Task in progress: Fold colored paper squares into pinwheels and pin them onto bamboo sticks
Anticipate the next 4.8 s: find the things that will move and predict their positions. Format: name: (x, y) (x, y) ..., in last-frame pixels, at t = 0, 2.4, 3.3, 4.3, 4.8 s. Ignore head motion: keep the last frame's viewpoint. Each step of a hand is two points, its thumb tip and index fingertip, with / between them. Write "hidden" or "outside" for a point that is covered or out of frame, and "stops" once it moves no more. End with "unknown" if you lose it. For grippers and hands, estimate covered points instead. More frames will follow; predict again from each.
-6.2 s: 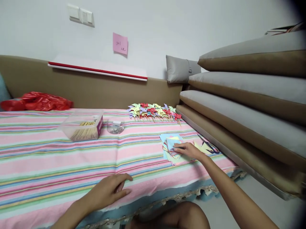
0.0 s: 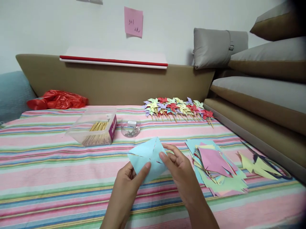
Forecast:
light blue paper square: (150, 158) (142, 153) (136, 155) (134, 155) (134, 156)
left hand: (150, 162)/(151, 157) (143, 157)/(139, 147) (137, 158)/(132, 143) (136, 160)/(136, 148) (135, 160)/(136, 148)
right hand: (161, 151)/(159, 145) (201, 219)/(196, 202) (148, 169)/(142, 168) (142, 162)/(142, 166) (143, 164)/(142, 168)

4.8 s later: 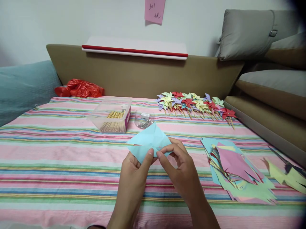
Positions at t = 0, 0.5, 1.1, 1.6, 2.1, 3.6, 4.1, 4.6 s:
light blue paper square: (152, 144) (152, 145) (160, 154) (167, 144) (164, 146) (159, 149) (158, 149) (140, 142)
left hand: (154, 147)/(153, 137) (155, 149)/(154, 141) (162, 155)/(160, 147) (166, 156)/(164, 148) (162, 151)/(162, 144) (159, 152)/(159, 147) (158, 152)/(159, 149) (142, 144)/(144, 143)
right hand: (161, 152)/(159, 156) (160, 154)/(162, 159) (163, 156)/(160, 152) (172, 143)/(166, 142) (168, 145)/(163, 140) (162, 150)/(159, 144) (165, 148)/(159, 143) (162, 154)/(168, 139)

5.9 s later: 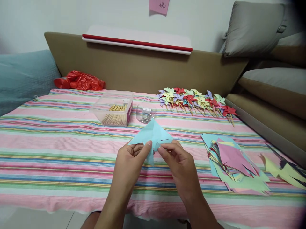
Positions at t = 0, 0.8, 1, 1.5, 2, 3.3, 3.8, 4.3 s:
light blue paper square: (152, 139) (157, 139) (157, 139) (157, 139) (163, 149) (171, 140) (166, 141) (154, 140)
left hand: (155, 141)/(149, 153) (159, 143)/(156, 150) (159, 145)/(157, 153) (159, 144)/(154, 155) (163, 151)/(148, 165) (169, 145)/(164, 143) (164, 142)/(161, 148) (154, 139)/(151, 145)
right hand: (160, 148)/(158, 148) (162, 146)/(162, 148) (162, 146)/(162, 148) (167, 144)/(179, 135) (164, 152)/(161, 151) (173, 141)/(169, 135) (179, 142)/(173, 139) (170, 156)/(163, 153)

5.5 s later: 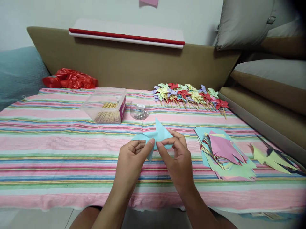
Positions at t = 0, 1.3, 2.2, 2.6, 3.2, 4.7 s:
light blue paper square: (154, 138) (152, 138) (162, 138) (161, 138) (150, 137) (154, 139)
left hand: (157, 140)/(153, 149) (151, 140)/(145, 151) (157, 140)/(157, 142) (162, 141)/(162, 140) (148, 134)/(149, 142) (158, 142)/(153, 154)
right hand: (159, 143)/(160, 146) (165, 142)/(170, 130) (164, 139)/(161, 138) (164, 139)/(161, 134) (171, 139)/(173, 132) (161, 143)/(161, 145)

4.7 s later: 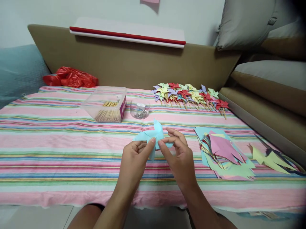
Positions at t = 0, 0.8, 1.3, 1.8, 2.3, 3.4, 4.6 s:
light blue paper square: (154, 138) (155, 134) (121, 118) (74, 115) (76, 116) (82, 116) (100, 113)
left hand: (158, 141)/(153, 152) (159, 135)/(147, 149) (121, 118)/(120, 126) (73, 115)/(78, 121) (75, 115)/(81, 121) (81, 115)/(84, 118) (101, 112)/(101, 117)
right hand: (161, 142)/(161, 143) (159, 143)/(162, 142) (159, 119)/(158, 119) (132, 112)/(134, 110) (134, 114)/(136, 112) unknown

